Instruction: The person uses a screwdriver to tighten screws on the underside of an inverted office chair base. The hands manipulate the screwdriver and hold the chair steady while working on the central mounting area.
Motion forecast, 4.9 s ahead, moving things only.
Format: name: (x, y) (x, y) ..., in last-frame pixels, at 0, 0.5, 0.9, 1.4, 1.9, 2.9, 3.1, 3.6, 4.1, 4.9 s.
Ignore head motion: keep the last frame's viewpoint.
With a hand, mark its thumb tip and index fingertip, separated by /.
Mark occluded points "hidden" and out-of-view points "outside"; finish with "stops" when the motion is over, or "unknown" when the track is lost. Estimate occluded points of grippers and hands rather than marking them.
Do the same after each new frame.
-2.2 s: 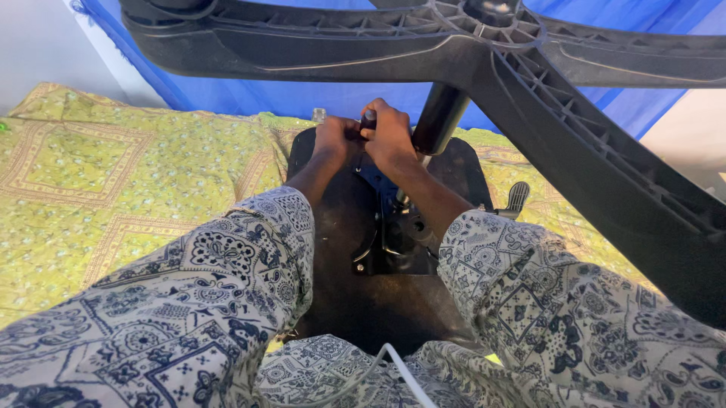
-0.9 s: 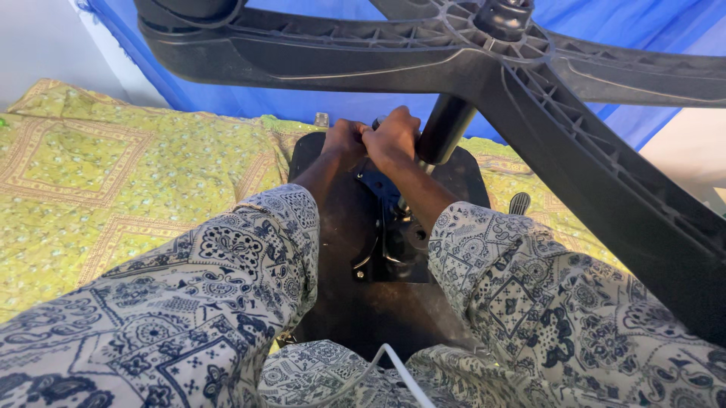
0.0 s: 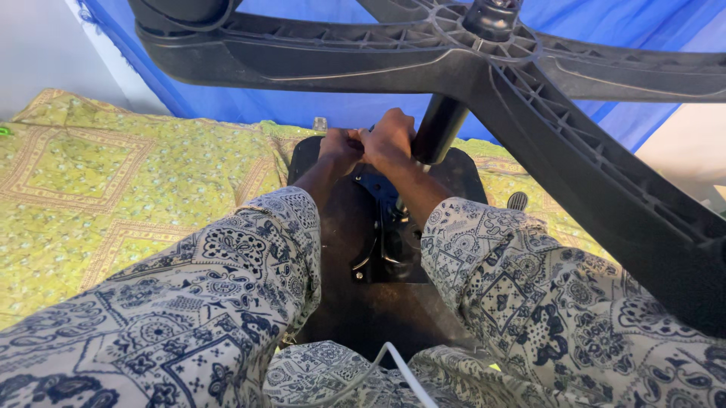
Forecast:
dark-handled screwdriver: (370, 134) (369, 140) (364, 147) (365, 155) (364, 152) (366, 131) (370, 131) (368, 122) (370, 128) (369, 129)
left hand: (370, 148)/(370, 144) (368, 157)/(363, 147) (369, 160)/(367, 147) (371, 168)/(371, 154) (368, 165)/(371, 152) (365, 145)/(363, 136) (363, 148)/(364, 139) (366, 145)/(364, 135) stops
right hand: (360, 127)/(384, 126) (355, 142)/(379, 138) (359, 158)/(369, 137) (386, 181)/(377, 154) (369, 174)/(377, 147) (361, 132)/(363, 107) (370, 134)/(365, 113) (358, 124)/(374, 105) (357, 126)/(381, 108) (368, 139)/(373, 118)

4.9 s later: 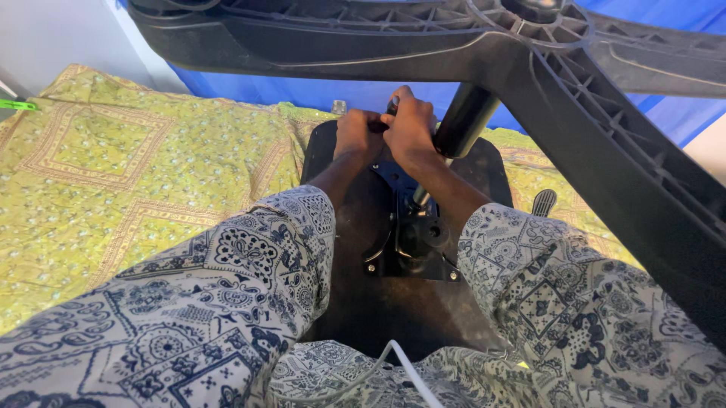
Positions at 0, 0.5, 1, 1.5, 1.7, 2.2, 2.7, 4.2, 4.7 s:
dark-handled screwdriver: (390, 116) (383, 120) (373, 121) (380, 117) (388, 117) (395, 117) (394, 115) (384, 121) (390, 127)
right hand: (388, 127)/(395, 104) (371, 120)/(392, 104) (375, 126)/(375, 103) (379, 123)/(378, 98) (381, 118)/(389, 94) (382, 117)/(406, 102) (391, 114)/(392, 91) (381, 126)/(380, 106) (390, 136)/(392, 115)

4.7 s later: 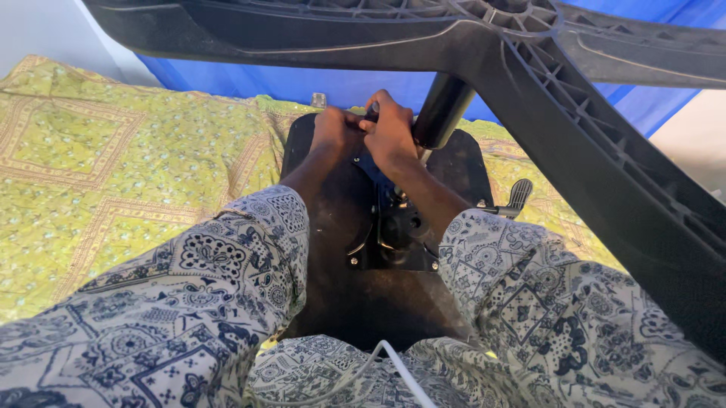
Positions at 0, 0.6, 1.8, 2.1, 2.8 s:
dark-handled screwdriver: (370, 119) (369, 106) (361, 148) (359, 184) (358, 201)
left hand: (369, 130)/(361, 123) (367, 124)/(359, 119) (346, 158)/(349, 151) (342, 187)/(343, 206) (353, 226)/(336, 212)
right hand: (368, 127)/(370, 106) (356, 106)/(373, 89) (356, 141)/(383, 128) (352, 188)/(372, 188) (425, 263)/(428, 257)

